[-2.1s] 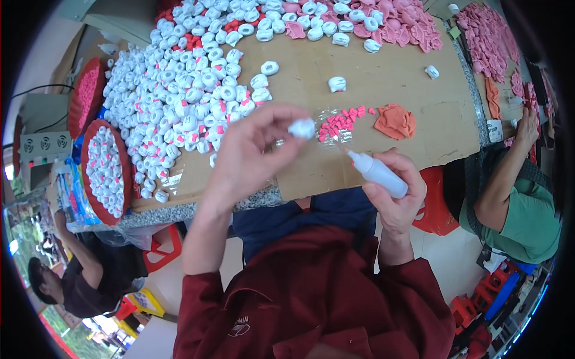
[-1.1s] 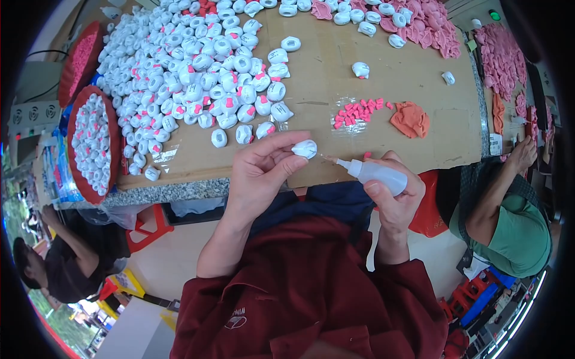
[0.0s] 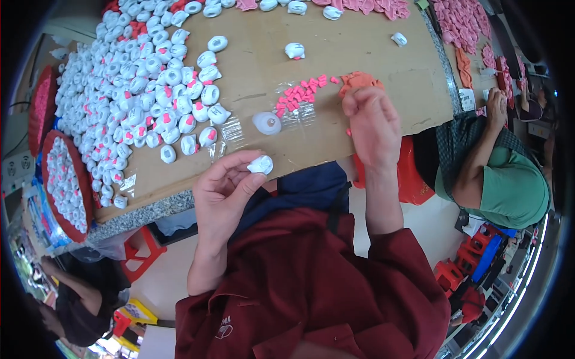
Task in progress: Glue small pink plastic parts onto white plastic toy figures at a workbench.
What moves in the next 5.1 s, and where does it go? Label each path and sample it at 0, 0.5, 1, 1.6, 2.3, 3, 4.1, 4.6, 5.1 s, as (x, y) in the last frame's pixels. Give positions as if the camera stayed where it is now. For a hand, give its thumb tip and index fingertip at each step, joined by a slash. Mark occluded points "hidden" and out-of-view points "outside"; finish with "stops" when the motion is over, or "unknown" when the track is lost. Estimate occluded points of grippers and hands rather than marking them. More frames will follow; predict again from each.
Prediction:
white toy figure: (261, 165) (262, 165) (262, 166) (263, 167) (287, 165) (292, 175) (160, 111) (165, 115) hidden
crumpled orange cloth: (361, 83) (399, 92) (386, 82) (395, 91) stops
small pink plastic bow: hidden hidden hidden (308, 101) (311, 158) (297, 171) hidden hidden hidden
small pink plastic bow: (349, 132) (364, 113) (359, 114) (359, 114) (359, 114) (359, 114) (359, 114) (352, 113) (352, 112)
right hand: (373, 100)/(356, 95) (388, 86)/(360, 74) (435, 104)/(405, 85) (319, 106)/(321, 99) (319, 163)/(323, 153) (301, 176)/(303, 167) (353, 135)/(367, 125) (346, 124)/(358, 118) (359, 118)/(362, 113)

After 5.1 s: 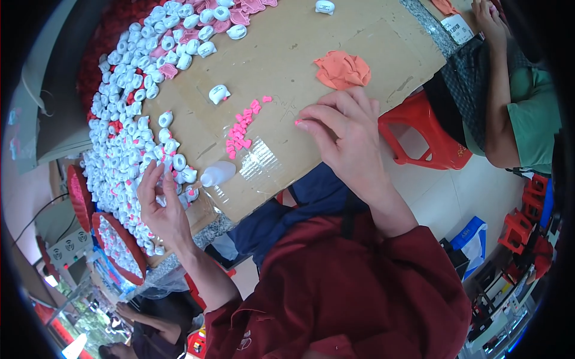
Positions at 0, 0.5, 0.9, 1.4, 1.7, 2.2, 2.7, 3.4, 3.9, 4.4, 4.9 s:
translucent glue bottle: (218, 173) (218, 173) (218, 173) (218, 174) (244, 191) (300, 199) (307, 179) (300, 192) (304, 195) stops
white toy figure with pink bow: (219, 93) (219, 93) (195, 94) (223, 223) (226, 216) (212, 207) hidden hidden hidden hidden hidden
white toy figure: hidden hidden hidden hidden hidden hidden (148, 95) (220, 187) (244, 194) stops
left hand: (168, 174)/(160, 165) (164, 136)/(158, 123) (198, 104)/(196, 87) (221, 233)/(215, 210) (226, 223)/(218, 201) (216, 213)/(208, 194) (154, 106)/(145, 98) (228, 202)/(214, 172) (251, 205)/(236, 185) stops
right hand: (314, 121)/(314, 116) (345, 104)/(342, 99) (351, 107)/(352, 98) (226, 186)/(220, 156) (246, 205)/(237, 178) (290, 216)/(289, 183) (296, 195)/(298, 161) (289, 210)/(290, 173) (294, 210)/(294, 177) (295, 208)/(296, 176) (294, 206)/(292, 181)

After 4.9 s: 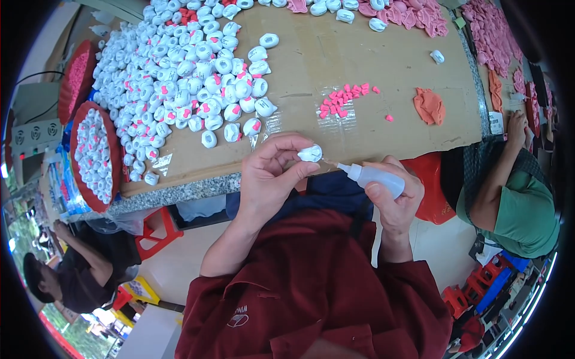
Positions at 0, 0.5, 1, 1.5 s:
translucent glue bottle: (377, 180) (382, 175) (320, 133) (317, 134)
white toy figure: (311, 153) (306, 154) (294, 167) (297, 167)
left hand: (313, 166)/(307, 143) (308, 167)/(303, 142) (293, 179)/(288, 154) (294, 178)/(291, 155)
right hand: (363, 187)/(368, 165) (367, 183)/(373, 162) (320, 145)/(326, 119) (348, 116)/(347, 109)

